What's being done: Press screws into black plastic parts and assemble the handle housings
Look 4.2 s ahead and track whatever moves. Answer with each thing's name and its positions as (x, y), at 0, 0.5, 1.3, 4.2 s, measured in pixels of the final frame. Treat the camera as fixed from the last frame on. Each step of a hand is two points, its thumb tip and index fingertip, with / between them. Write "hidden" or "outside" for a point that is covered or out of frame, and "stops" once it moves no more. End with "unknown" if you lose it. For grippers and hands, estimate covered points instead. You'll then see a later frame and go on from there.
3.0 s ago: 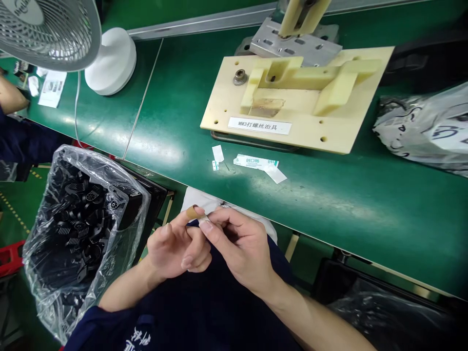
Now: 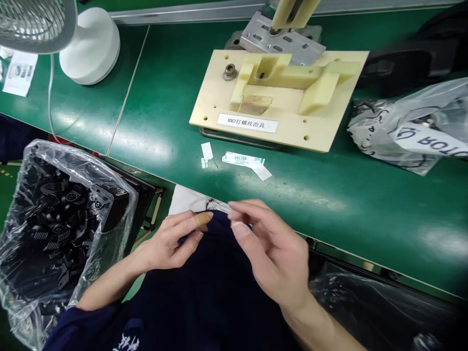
left hand: (198, 231)/(215, 212) (198, 221)/(218, 228) (212, 236)/(234, 221) unknown
right hand: (234, 224)/(225, 208) (207, 221)/(206, 236) (221, 214)/(212, 218) unknown

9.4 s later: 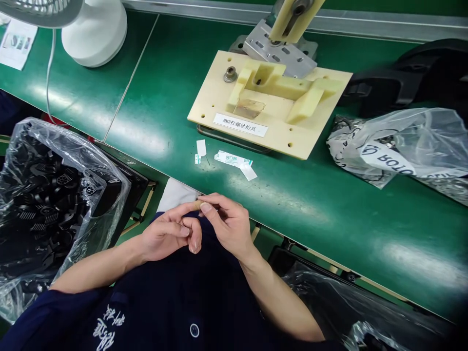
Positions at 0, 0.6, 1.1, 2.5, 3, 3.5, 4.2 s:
white and teal bandage wrapper: (235, 162) (235, 162) (235, 162) (235, 162) (235, 162) (229, 161) (216, 162)
small white backing paper: (201, 148) (201, 148) (201, 148) (201, 148) (201, 148) (203, 156) (209, 159)
left hand: (190, 230)/(210, 204) (189, 230)/(210, 205) (198, 237)/(214, 207) (186, 218)/(209, 216) (186, 210)/(207, 207) (198, 153)/(209, 141) (212, 158)/(204, 141)
right hand: (201, 201)/(194, 200) (193, 208)/(192, 195) (194, 205)/(193, 206) (202, 205)/(198, 208) (239, 172)/(239, 163) (244, 163)/(239, 165) (225, 158)/(218, 157)

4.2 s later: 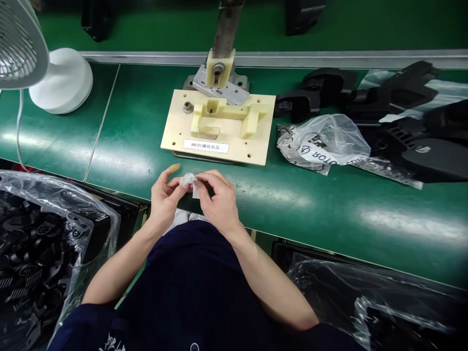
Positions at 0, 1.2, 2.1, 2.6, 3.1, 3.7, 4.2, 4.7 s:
white and teal bandage wrapper: (192, 183) (197, 176) (201, 196) (244, 214) (225, 295) (222, 302) (221, 312) (145, 242)
left hand: (187, 180)/(178, 165) (199, 179)/(183, 163) (196, 205)/(185, 182) (198, 209)/(185, 184) (143, 210)/(124, 194) (188, 217)/(198, 185) (181, 212)/(201, 184) (109, 242)/(95, 229)
right hand: (198, 178)/(192, 179) (200, 176)/(202, 173) (208, 192)/(198, 195) (249, 206)/(239, 208) (224, 269)/(218, 276) (230, 286)/(227, 297) (228, 291)/(230, 309) (149, 232)/(154, 235)

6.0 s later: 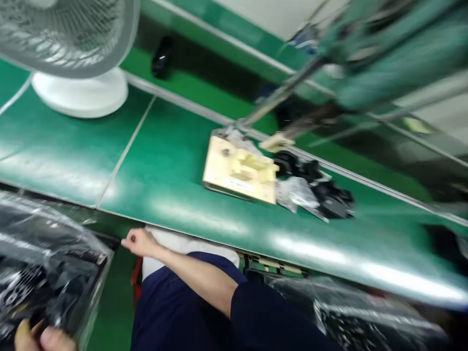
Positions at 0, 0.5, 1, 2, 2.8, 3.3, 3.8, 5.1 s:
long black plastic handle housing: (287, 110) (287, 110) (304, 119) (315, 248) (195, 238) (194, 243) (189, 239) (210, 238)
left hand: (82, 331)/(61, 291) (154, 259)/(151, 236) (168, 191)/(162, 176) (300, 275)/(263, 228) (230, 247)/(188, 221) (241, 247)/(212, 223) (219, 230)/(233, 234) (259, 246)/(205, 211)
right hand: (122, 244)/(128, 243) (245, 312)/(247, 310) (348, 141)/(341, 137) (446, 261)/(384, 273) (239, 280)/(233, 244) (243, 279)/(251, 246) (249, 288)/(255, 262) (265, 271)/(256, 240)

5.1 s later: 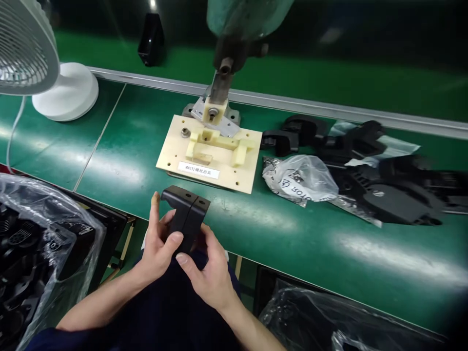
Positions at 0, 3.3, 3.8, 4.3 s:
long black plastic handle housing: (184, 219) (212, 212) stops

